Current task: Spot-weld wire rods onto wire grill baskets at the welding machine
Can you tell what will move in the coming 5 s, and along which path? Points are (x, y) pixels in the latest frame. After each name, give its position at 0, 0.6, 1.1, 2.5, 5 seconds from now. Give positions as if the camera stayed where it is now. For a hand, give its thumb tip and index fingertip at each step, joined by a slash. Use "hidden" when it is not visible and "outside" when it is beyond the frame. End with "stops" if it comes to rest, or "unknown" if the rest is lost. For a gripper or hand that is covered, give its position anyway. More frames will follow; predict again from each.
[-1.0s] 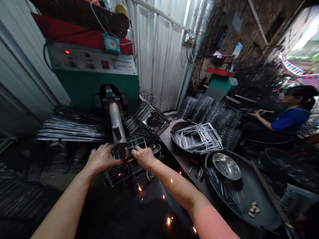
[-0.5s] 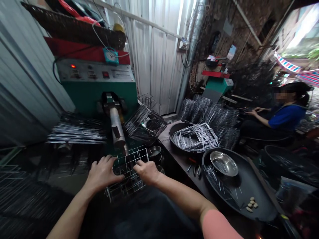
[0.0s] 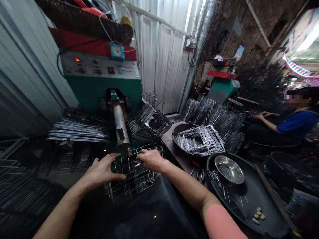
wire grill basket: (131, 174) (128, 170) (127, 167) outside hidden
left hand: (123, 169)/(119, 155) (121, 151)/(118, 156) (118, 152)/(115, 154) outside unknown
right hand: (138, 161)/(137, 160) (135, 149)/(135, 150) (133, 144)/(136, 144) (114, 204)/(129, 203) (205, 141)/(205, 141)

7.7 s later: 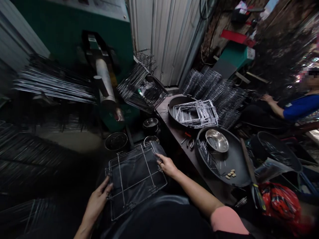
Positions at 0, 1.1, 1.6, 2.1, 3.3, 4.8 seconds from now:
wire grill basket: (136, 179) (137, 171) (137, 166) (138, 161) (133, 179) (133, 181)
rectangular wire frame: (137, 179) (137, 171) (137, 166) (138, 161) (133, 180) (133, 182)
flat wire grid panel: hidden (55, 116) (68, 115) (59, 118) (133, 178) (133, 180)
left hand: (111, 182)/(110, 176) (97, 143)/(90, 138) (101, 121)/(90, 118) (83, 124)/(72, 119) (105, 179)/(103, 172) (101, 176)/(102, 171)

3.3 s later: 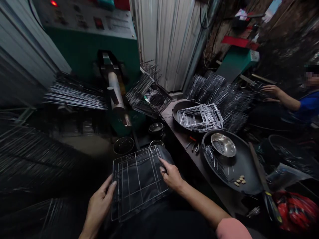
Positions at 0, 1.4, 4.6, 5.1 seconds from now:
rectangular wire frame: hidden hidden (201, 116) (137, 147)
right hand: (160, 170)/(156, 158) (162, 164)/(162, 157) (189, 103)/(187, 104) (170, 148)/(170, 148)

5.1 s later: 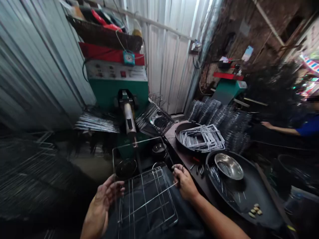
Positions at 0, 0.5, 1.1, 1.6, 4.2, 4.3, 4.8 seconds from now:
wire grill basket: (147, 201) (140, 210) (144, 208) (144, 208) (130, 178) (123, 177) (120, 172)
flat wire grid panel: (147, 201) (140, 210) (144, 208) (144, 208) hidden hidden hidden
rectangular wire frame: (144, 166) (141, 212) (145, 210) (144, 210) hidden hidden hidden
left hand: (105, 182)/(113, 175) (115, 209)/(113, 203) (120, 211)/(120, 204) (122, 208)/(118, 202) unknown
right hand: (174, 167)/(174, 167) (161, 192)/(157, 181) (169, 198)/(164, 187) (165, 191)/(162, 181) (153, 179)/(154, 171) (148, 177)/(148, 170) (142, 173)/(143, 168)

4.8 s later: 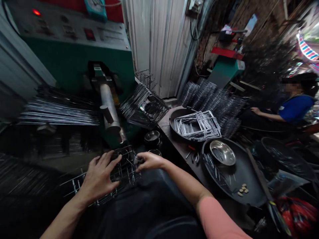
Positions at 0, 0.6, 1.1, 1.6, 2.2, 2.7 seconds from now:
wire grill basket: (106, 177) (105, 179) (105, 177) (104, 173) (104, 176) (104, 169)
left hand: (113, 176)/(119, 156) (111, 177)/(119, 156) (108, 174)/(116, 153) (107, 169)/(115, 149) (108, 167)/(114, 148) (108, 158)/(112, 142)
right hand: (134, 174)/(135, 167) (127, 169)/(126, 169) (125, 172)/(122, 169) (123, 166)/(122, 166) (124, 164)/(123, 163) (123, 156)/(121, 155)

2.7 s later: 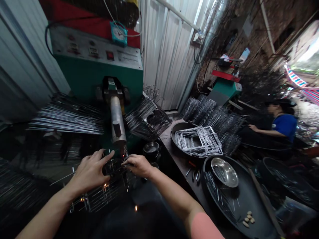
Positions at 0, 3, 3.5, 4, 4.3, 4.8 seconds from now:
wire grill basket: (101, 183) hidden hidden (118, 197) (126, 197) (121, 198)
short wire rod: hidden hidden (212, 183) (170, 199) (144, 198) (121, 202)
right hand: (122, 169)/(120, 168) (208, 176)/(209, 175) (214, 183)/(213, 182) (169, 201)/(167, 198) (148, 208)/(143, 205) (125, 208)/(123, 205)

